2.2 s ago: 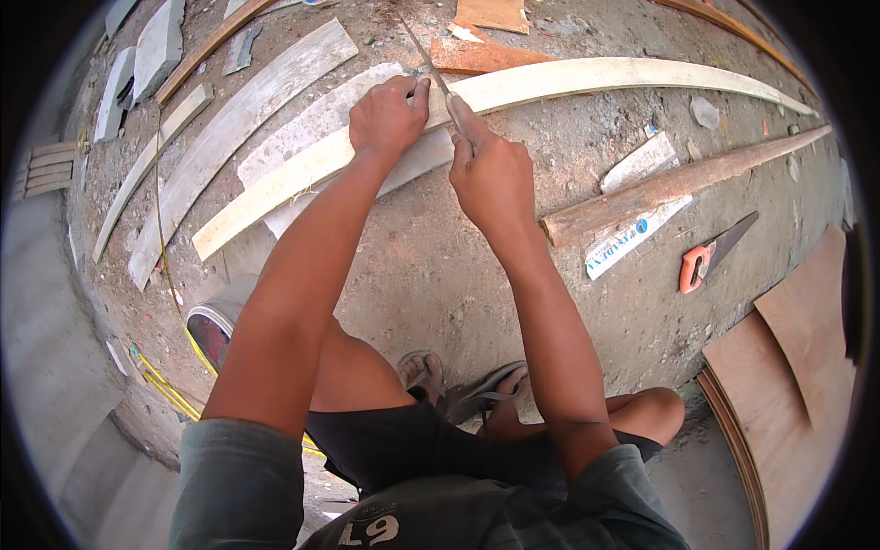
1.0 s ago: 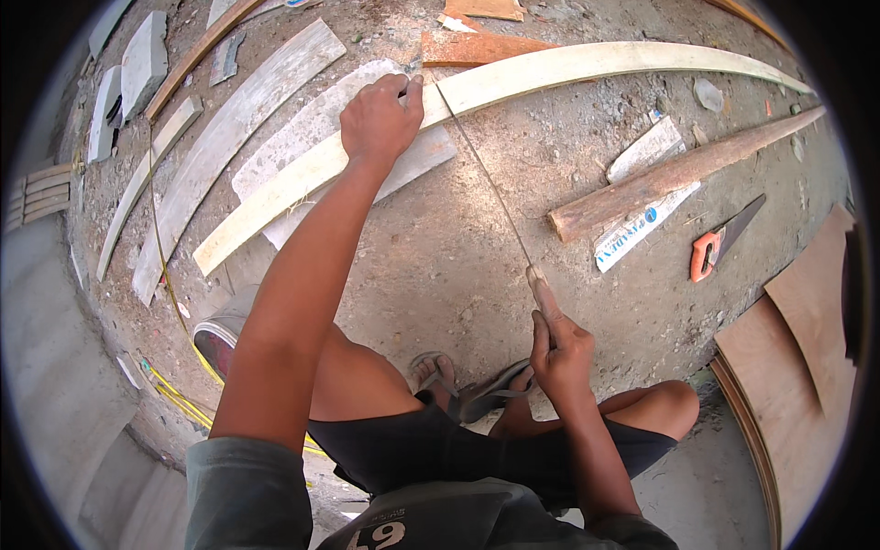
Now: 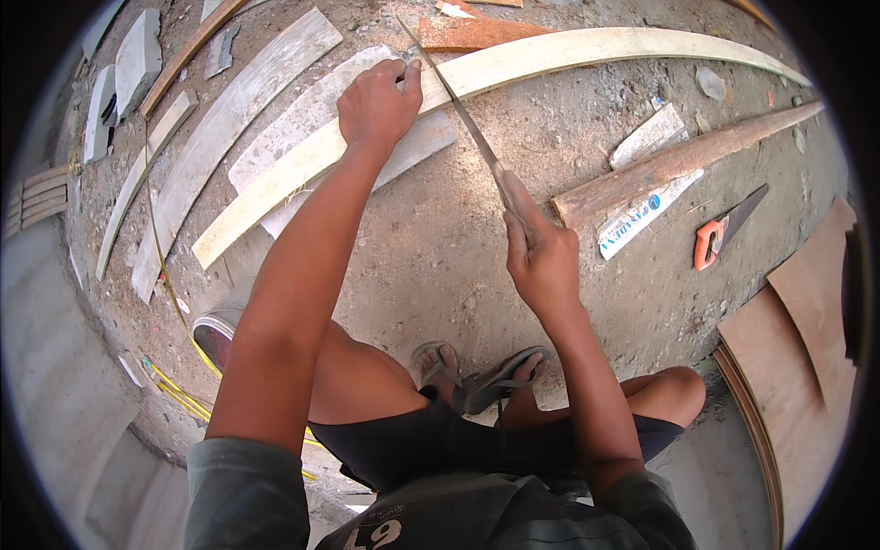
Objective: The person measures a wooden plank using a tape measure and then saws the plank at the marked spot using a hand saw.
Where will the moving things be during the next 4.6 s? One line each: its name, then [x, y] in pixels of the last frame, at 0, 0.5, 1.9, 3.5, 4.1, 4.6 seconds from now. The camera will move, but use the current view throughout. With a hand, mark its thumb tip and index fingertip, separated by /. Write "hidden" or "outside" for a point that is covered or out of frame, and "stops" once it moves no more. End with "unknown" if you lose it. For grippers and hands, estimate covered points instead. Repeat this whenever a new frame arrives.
hand saw with wooden handle: [474, 135] [455, 72] [460, 95] [693, 210] [657, 214] [657, 214]
long pale wooden plank: [509, 62] [525, 61] [520, 56] [621, 42] stops
short pale wooden plank piece: hidden hidden hidden [321, 163] [324, 171] [360, 17]
left hand: [417, 64]/[402, 77] [428, 67]/[416, 76] [424, 64]/[412, 76] [408, 62]/[401, 72] [412, 111]/[381, 82] [375, 18]/outside
right hand: [511, 217]/[510, 173] [489, 163]/[487, 119] [506, 182]/[502, 133] [669, 279]/[686, 257] [563, 170]/[560, 152] [551, 174]/[548, 158]

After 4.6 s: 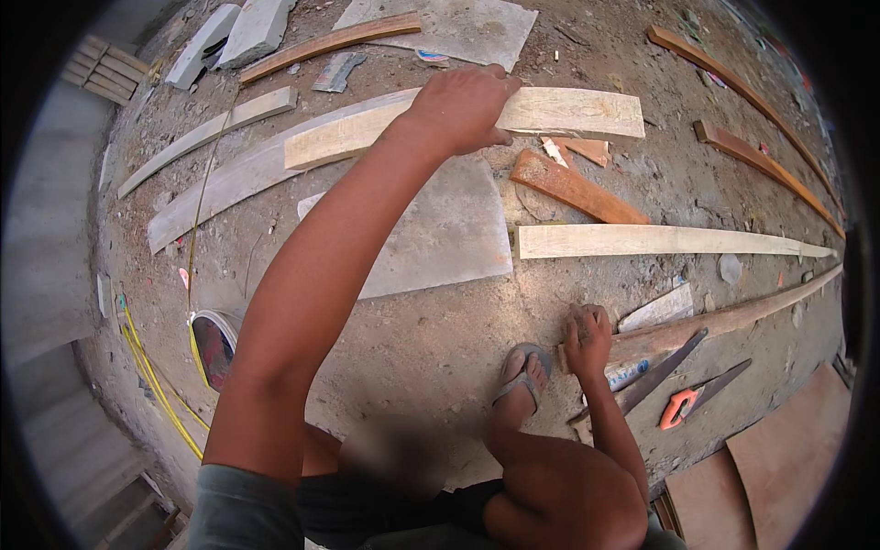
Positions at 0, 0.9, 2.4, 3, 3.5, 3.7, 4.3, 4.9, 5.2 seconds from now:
long pale wooden plank: [674, 239] [682, 233] [513, 212] stops
short pale wooden plank piece: [474, 110] [488, 57] stops
yellow tape measure: [190, 275] [190, 275] [346, 270] [333, 250] [323, 264] [320, 257] [329, 255] stops
left hand: [502, 137]/[512, 81] [196, 261]/[177, 247] [210, 381]/[228, 384] [230, 271]/[234, 274] [232, 287]/[236, 276] [230, 271]/[234, 279] [238, 262]/[242, 257] stops
right hand: [572, 322]/[575, 308] [635, 244]/[636, 201] [493, 226]/[501, 159] [532, 236]/[516, 214] [565, 229]/[543, 200] [568, 230]/[548, 202] [568, 235]/[560, 218] [556, 240]/[557, 230] [551, 240]/[551, 230]

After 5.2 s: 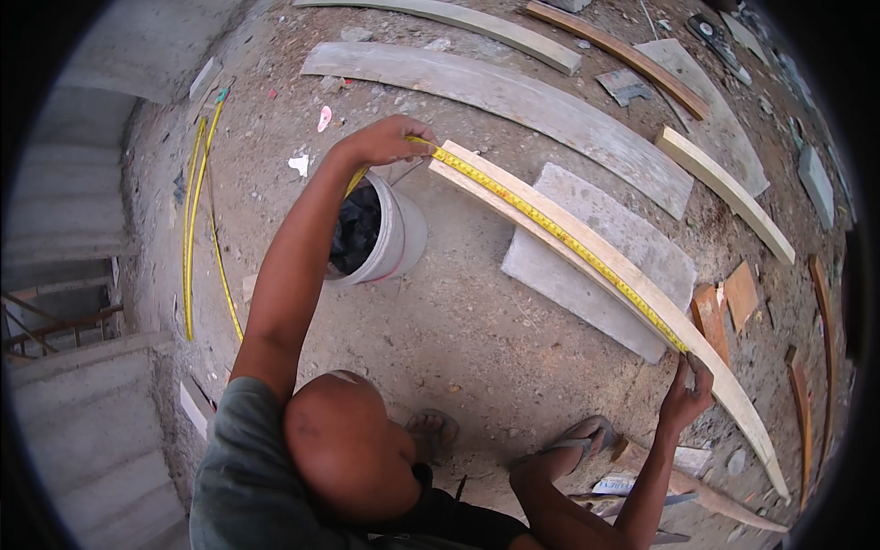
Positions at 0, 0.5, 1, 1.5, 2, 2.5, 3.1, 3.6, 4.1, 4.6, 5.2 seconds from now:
hand saw with wooden handle: [608, 510] [608, 510] [608, 510] [608, 510] [608, 510] [608, 510] [608, 510] [608, 510] [608, 510] [640, 505] outside
long pale wooden plank: [668, 313] [668, 313] [668, 313] [668, 313] [668, 313] [668, 313] [668, 313] [668, 313] [668, 313] [680, 336] [693, 341]
yellow tape measure: [569, 242] [572, 241] [570, 240] [566, 242] [545, 244] [545, 248] [550, 244] [561, 217] [450, 90] stops
left hand: [432, 153]/[433, 155] [434, 153]/[433, 156] [433, 152]/[433, 156] [431, 154]/[427, 160] [399, 148]/[395, 153] [405, 143]/[399, 149] [406, 142]/[400, 149] [397, 132]/[395, 138] [313, 107]/[298, 82] [656, 339]/[684, 306] [670, 339]/[680, 304]
right hand: [686, 360]/[693, 354] [686, 360]/[692, 356] [685, 361]/[692, 356] [683, 360]/[690, 356] [672, 352]/[678, 344] [672, 360]/[677, 354] [677, 356]/[683, 351] [704, 336]/[721, 327] [625, 480]/[637, 478] [552, 500]/[573, 504] outside

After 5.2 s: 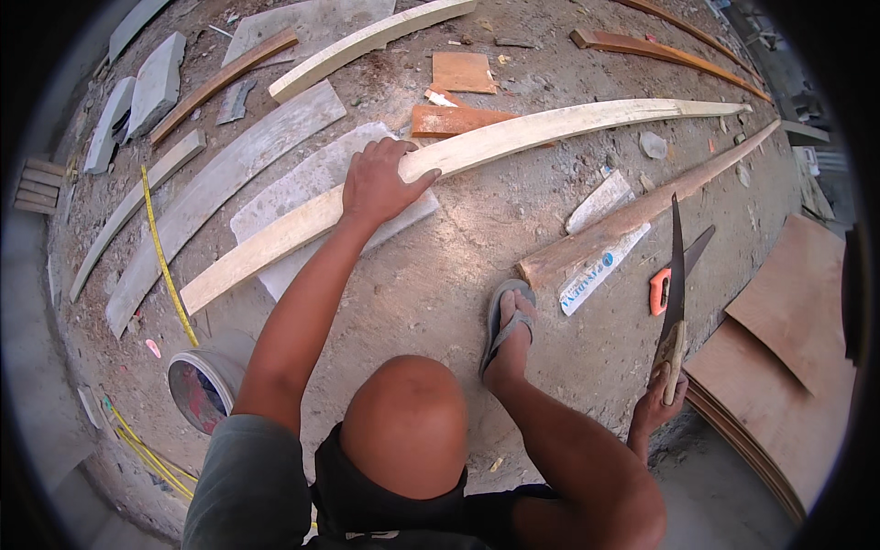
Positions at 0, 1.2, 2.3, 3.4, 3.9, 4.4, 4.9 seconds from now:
hand saw with wooden handle: [674, 305] [471, 203] [465, 193] [466, 182] [467, 193] [472, 216] [479, 233]
long pale wooden plank: [474, 147] [460, 153] [460, 154] [466, 152] [461, 155] stops
left hand: [430, 180]/[407, 153] [424, 150]/[408, 157] [424, 153]/[407, 157] [427, 152]/[408, 158] [422, 150]/[405, 158] [414, 148]/[399, 159] [416, 146]/[401, 158]
right hand: [665, 366]/[664, 373] [494, 287]/[502, 296] [487, 273]/[496, 287] [483, 252]/[491, 264] [487, 270]/[497, 284] [496, 297]/[506, 311] [507, 319]/[508, 329]

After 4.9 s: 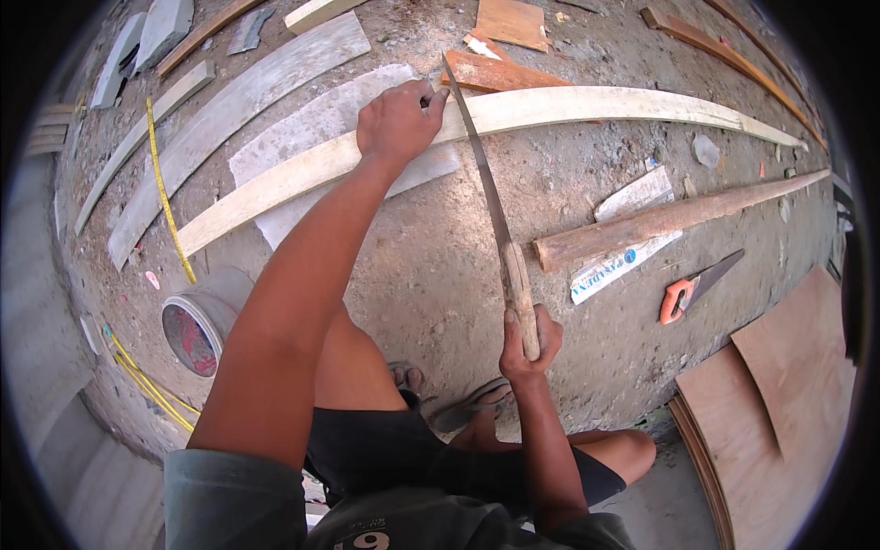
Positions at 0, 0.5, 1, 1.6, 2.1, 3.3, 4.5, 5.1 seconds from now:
hand saw with wooden handle: [498, 217] [499, 212] [498, 184] [478, 121] [480, 130] [500, 209] [479, 131] [501, 251]
right hand: [511, 306]/[510, 316] [507, 297]/[513, 308] [510, 270]/[518, 289] [502, 196]/[511, 217] [493, 208]/[505, 227] [511, 295]/[517, 309] [501, 215]/[499, 171] [516, 320]/[519, 281]

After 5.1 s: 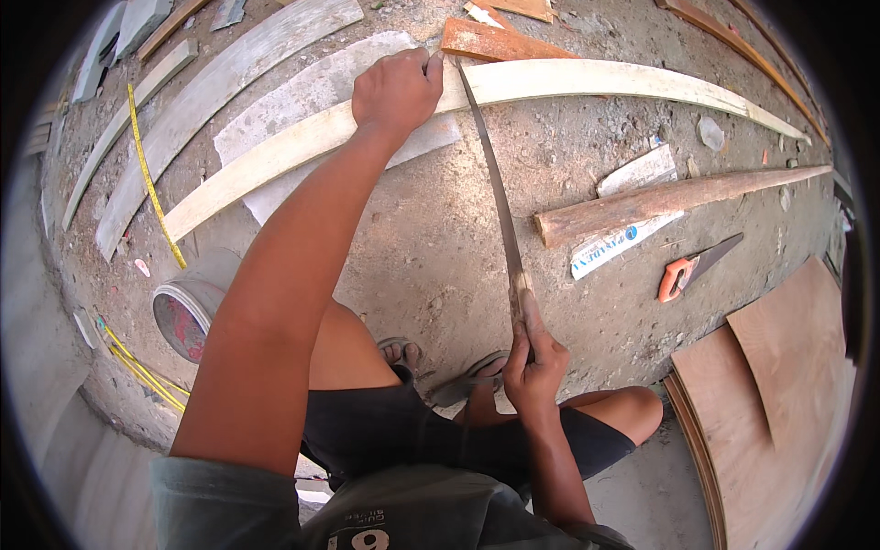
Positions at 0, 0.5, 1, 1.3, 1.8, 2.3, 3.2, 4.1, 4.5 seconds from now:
hand saw with wooden handle: [506, 227] [504, 196] [505, 169] [495, 173] [507, 214] [504, 220] [514, 237] [508, 225] [488, 155]
right hand: [520, 298]/[526, 259] [533, 282]/[535, 237] [534, 255]/[535, 208] [518, 249]/[519, 202] [522, 286]/[527, 247] [518, 295]/[525, 259] [525, 313]/[530, 278] [521, 294]/[526, 258] [507, 235]/[507, 188]

